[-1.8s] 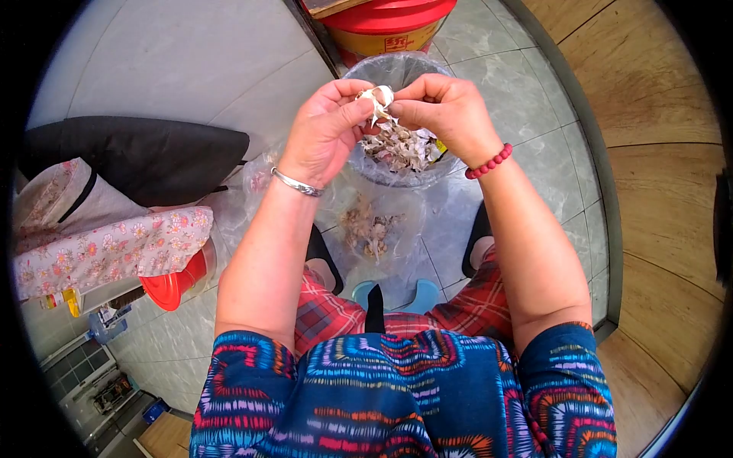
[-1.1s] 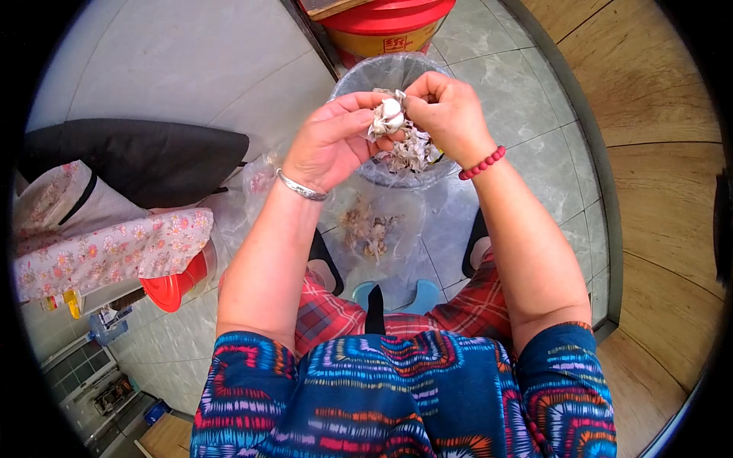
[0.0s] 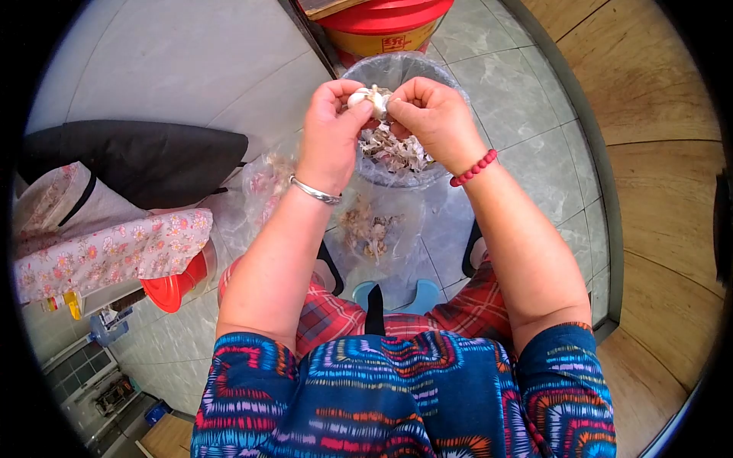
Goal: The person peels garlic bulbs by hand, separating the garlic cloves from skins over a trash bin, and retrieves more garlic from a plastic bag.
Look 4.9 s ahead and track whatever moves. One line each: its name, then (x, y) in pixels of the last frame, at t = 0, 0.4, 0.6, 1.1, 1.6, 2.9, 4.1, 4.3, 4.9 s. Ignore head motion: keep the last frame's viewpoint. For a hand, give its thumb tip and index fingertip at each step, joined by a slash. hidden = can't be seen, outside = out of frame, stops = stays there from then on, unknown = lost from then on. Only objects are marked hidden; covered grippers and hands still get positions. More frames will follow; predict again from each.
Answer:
small white garlic bulb: (370, 102) (367, 96) (372, 98) (368, 95) (380, 106) (378, 104) (386, 122) stops
left hand: (367, 100)/(363, 86) (350, 96)/(351, 85) (370, 101)/(361, 87) (364, 99)/(366, 80) (390, 122)/(383, 90) (384, 116)/(380, 89) (392, 136)/(391, 98) (392, 135)/(389, 95) (381, 136)/(393, 98)
right hand: (389, 103)/(393, 107) (393, 96)/(397, 95) (387, 101)/(391, 100) (402, 94)/(405, 92) (397, 98)/(402, 98) (395, 106)/(399, 101) (403, 119)/(402, 118) (402, 117)/(402, 115) (398, 115)/(399, 113)

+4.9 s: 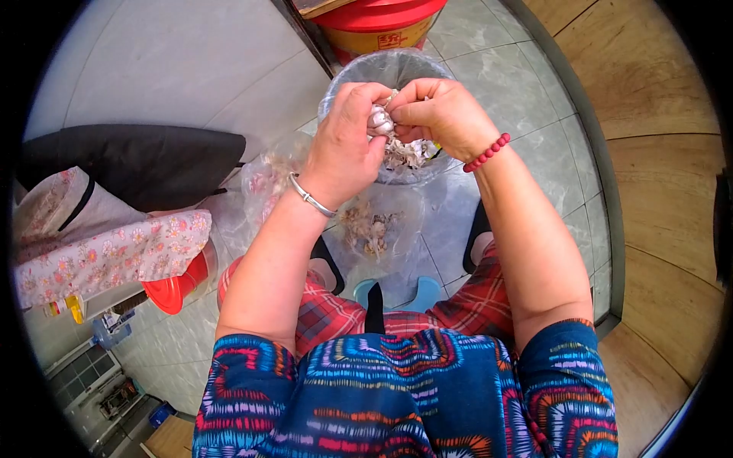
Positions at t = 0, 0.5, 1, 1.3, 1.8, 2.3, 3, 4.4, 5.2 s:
small white garlic bulb: (380, 119) (377, 117) (383, 122) (381, 120) (370, 114) (374, 115) (366, 108) (375, 118) (370, 110)
left hand: (378, 133)/(388, 94) (375, 129)/(386, 94) (380, 131)/(391, 99) (380, 133)/(389, 99) (375, 126)/(370, 91) (375, 129)/(375, 94) (381, 119)/(367, 88) (384, 128)/(380, 102) (386, 118)/(375, 97)

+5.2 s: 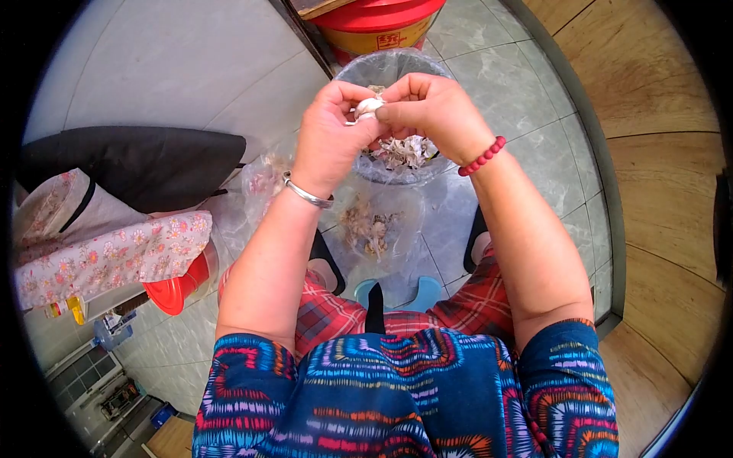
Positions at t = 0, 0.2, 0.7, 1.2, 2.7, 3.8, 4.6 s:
left hand: (385, 118)/(374, 97) (385, 123)/(377, 98) (382, 124)/(378, 97) (380, 114)/(366, 93) (373, 115)/(365, 96) (355, 94)/(370, 105) (381, 120)/(369, 96)

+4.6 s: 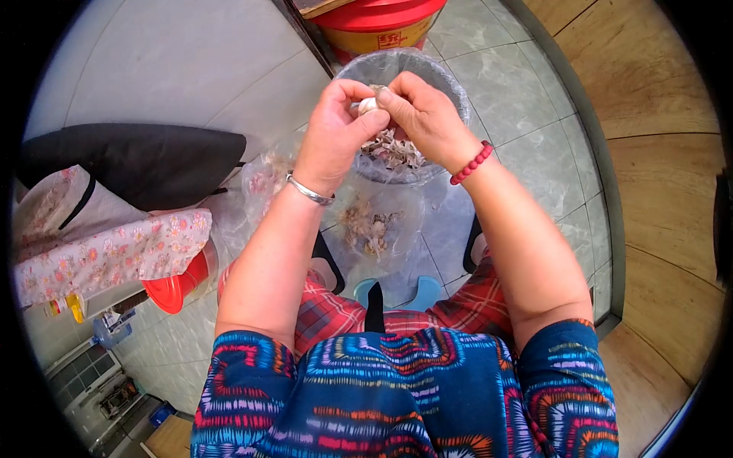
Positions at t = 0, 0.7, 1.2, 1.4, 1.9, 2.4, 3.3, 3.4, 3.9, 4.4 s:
small white garlic bulb: (368, 108) (368, 118) (296, 178) (305, 211) hidden hidden hidden hidden hidden hidden
left hand: (382, 119)/(370, 94) (377, 122)/(372, 89) (300, 161)/(302, 162) (308, 199)/(309, 201) (283, 176)/(276, 177) (356, 238)/(349, 238) (384, 251)/(389, 247) (382, 249)/(386, 244) (373, 241)/(382, 233) (357, 250)/(369, 235)
right hand: (388, 96)/(392, 106) (382, 100)/(390, 112) (404, 122)/(407, 92) (414, 124)/(411, 101) (420, 126)/(413, 113) (427, 134)/(421, 116) (446, 151)/(438, 137) unknown

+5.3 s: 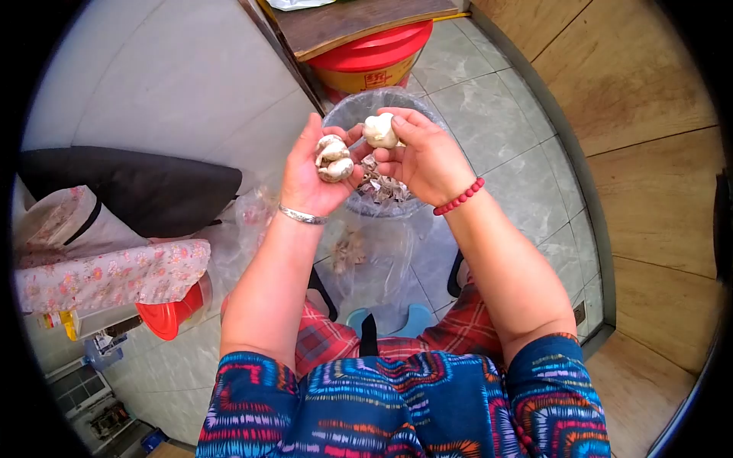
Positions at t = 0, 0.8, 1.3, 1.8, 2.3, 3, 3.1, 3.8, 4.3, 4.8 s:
round white garlic bulb: (381, 131) (370, 144) (359, 141) (361, 148) (367, 145) (364, 140) (366, 141) (353, 128) (361, 142) (357, 140)
handful of unpeeled garlic: (333, 159) (348, 161) (342, 156) (349, 167) (341, 183) (345, 156) (345, 157) (340, 181) (356, 191) (351, 193)
left hand: (314, 117)/(341, 129) (376, 162)/(376, 141) (367, 156)/(360, 140) (367, 161)/(358, 147) (370, 169)/(368, 137) (379, 165)/(364, 123) (379, 166)/(364, 124) (348, 138)/(363, 115) (373, 154)/(364, 131) (368, 141)/(368, 126)
right hand: (396, 117)/(384, 116) (380, 152)/(383, 142) (380, 146)/(380, 141) (384, 153)/(384, 149) (383, 149)/(384, 140) (383, 142)/(387, 140) (385, 144)/(388, 142) (393, 138)/(397, 138) (383, 144)/(385, 134) (377, 142)/(379, 142)

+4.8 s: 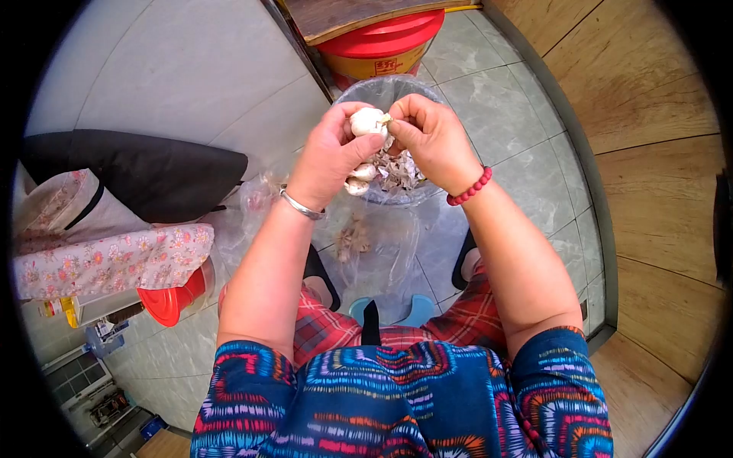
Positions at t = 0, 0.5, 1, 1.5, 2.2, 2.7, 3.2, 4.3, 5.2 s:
round white garlic bulb: (368, 124) (369, 130) (368, 128) (370, 138) (374, 140) (372, 127) (352, 113) (371, 125) (299, 210)
handful of unpeeled garlic: (360, 177) (354, 176) (364, 181) (353, 192) (356, 187) (358, 183) (344, 169) (356, 179) (294, 226)
left hand: (378, 125)/(379, 111) (372, 130)/(380, 122) (387, 144)/(375, 120) (386, 154)/(381, 130) (381, 156)/(376, 125) (382, 145)/(379, 112) (345, 130)/(356, 91) (353, 124)/(386, 130) (294, 206)/(300, 213)
right hand: (388, 126)/(390, 127) (394, 123)/(393, 119) (389, 137)/(392, 129) (393, 147)/(395, 140) (393, 141)/(399, 139) (394, 124)/(394, 129) (400, 115)/(398, 121) (396, 112)/(398, 118) (398, 126)/(398, 104)

